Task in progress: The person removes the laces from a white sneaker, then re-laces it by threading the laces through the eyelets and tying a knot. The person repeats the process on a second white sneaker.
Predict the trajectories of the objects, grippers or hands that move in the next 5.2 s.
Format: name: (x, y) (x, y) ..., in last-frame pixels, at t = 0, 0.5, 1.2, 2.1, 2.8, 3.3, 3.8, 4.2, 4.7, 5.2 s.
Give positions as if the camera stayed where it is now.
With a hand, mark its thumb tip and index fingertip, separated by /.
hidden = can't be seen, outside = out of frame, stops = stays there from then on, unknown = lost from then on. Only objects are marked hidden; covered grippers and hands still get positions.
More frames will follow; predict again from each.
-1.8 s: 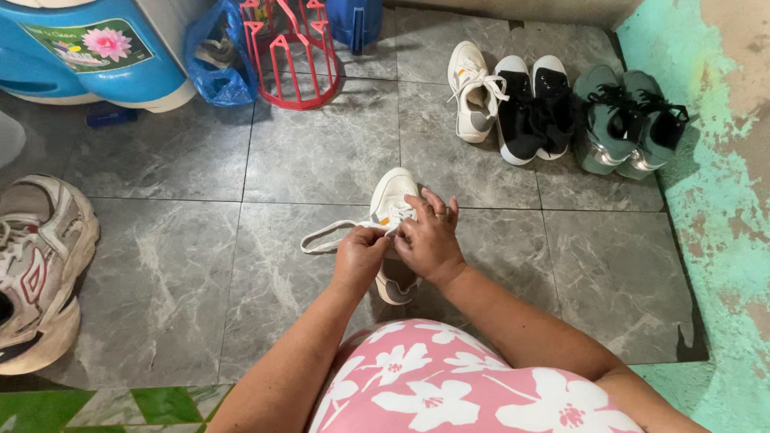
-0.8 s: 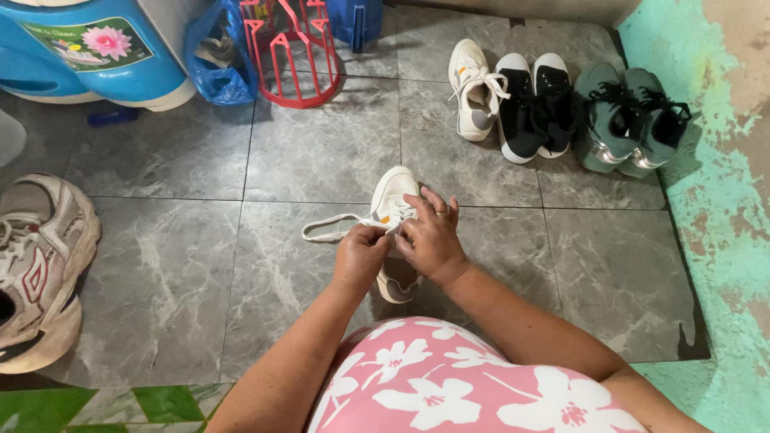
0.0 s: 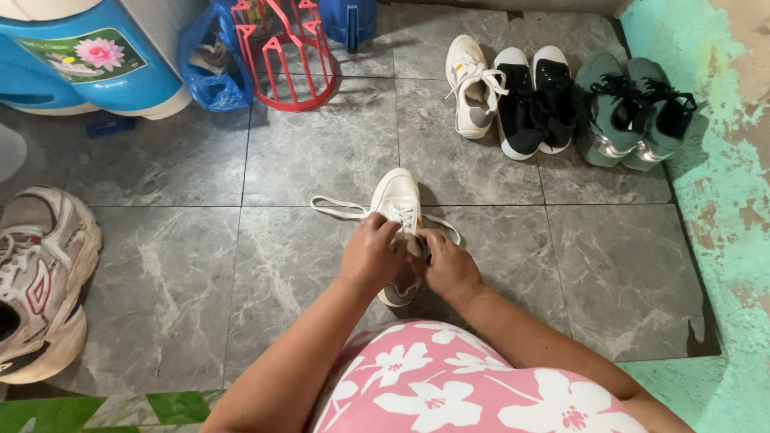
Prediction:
white sneaker: (398, 233) (401, 234) (403, 246) (404, 253) (405, 254) (406, 252) (421, 230) stops
white shoelace: (392, 221) (395, 217) (398, 228) (401, 236) (408, 240) (413, 238) (400, 220) stops
left hand: (400, 243)/(398, 233) (399, 235)/(401, 227) (414, 246)/(413, 244) (411, 253)/(414, 255) (409, 266)/(390, 263) (405, 249)/(405, 244) (375, 242)/(368, 228) (435, 242)/(422, 228) (408, 236)/(406, 236) (407, 235)/(405, 233)
right hand: (416, 254)/(420, 230) (426, 237)/(425, 234) (431, 249)/(435, 248) (428, 260)/(422, 243) (433, 249)/(437, 244) (432, 248)/(434, 244) (442, 228)/(447, 225) (441, 233)/(445, 228) (434, 247)/(438, 235) (424, 233)/(425, 226)

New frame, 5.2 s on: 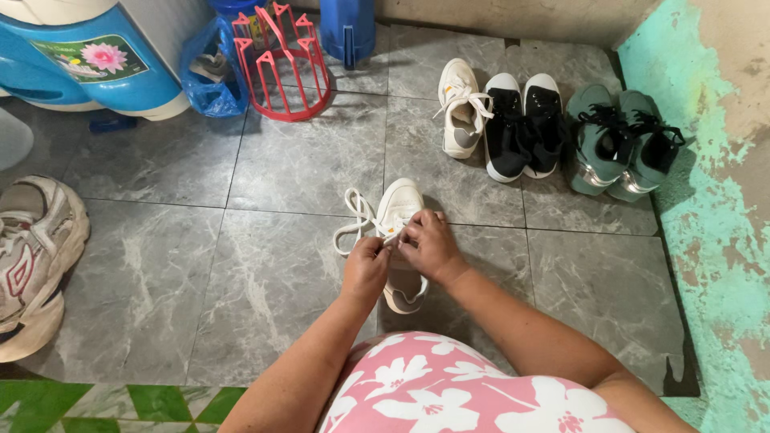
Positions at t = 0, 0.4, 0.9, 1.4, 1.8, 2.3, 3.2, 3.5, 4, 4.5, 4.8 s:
white shoelace: (379, 231) (384, 233) (384, 231) (391, 231) (390, 233) (394, 232) (405, 233) (392, 229) (407, 228) (410, 234) (416, 237)
left hand: (388, 247)/(387, 245) (385, 245)/(383, 248) (384, 246)/(384, 249) (391, 249)/(389, 250) (387, 248)/(385, 249) (390, 250)/(390, 246) (392, 247)/(391, 244) (391, 249)/(393, 243) (391, 246)/(389, 246) (401, 252)/(399, 229) (405, 244)/(407, 234)
right hand: (406, 247)/(407, 239) (420, 239)/(423, 228) (414, 240)/(419, 240) (413, 247)/(419, 235) (416, 241)/(423, 240) (431, 242)/(439, 226) (450, 237)/(457, 229) (404, 250)/(407, 241) (447, 237)/(454, 238) (419, 273)/(424, 239) (430, 255)/(429, 244)

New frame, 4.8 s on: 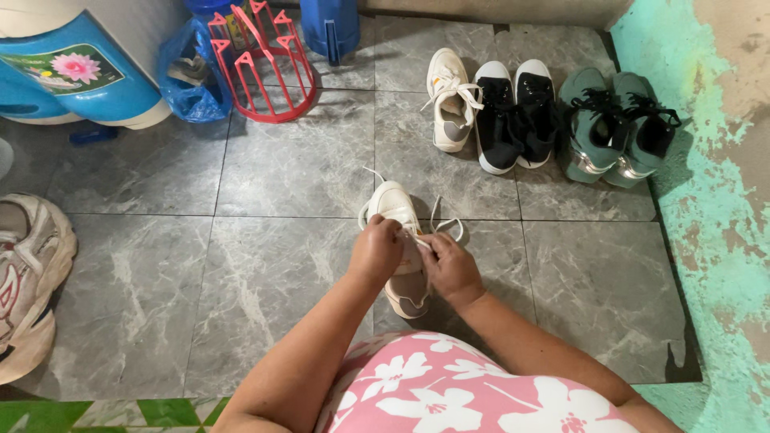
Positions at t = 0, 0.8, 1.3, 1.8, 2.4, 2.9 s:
left hand: (398, 238)/(400, 228) (393, 227)/(391, 229) (415, 239)/(407, 235) (416, 236)/(412, 234) (409, 236)/(409, 249) (408, 240)/(413, 242)
right hand: (423, 248)/(423, 237) (434, 236)/(437, 235) (426, 239)/(431, 235) (431, 234)/(437, 234) (422, 238)/(414, 231) (403, 265)/(399, 256)

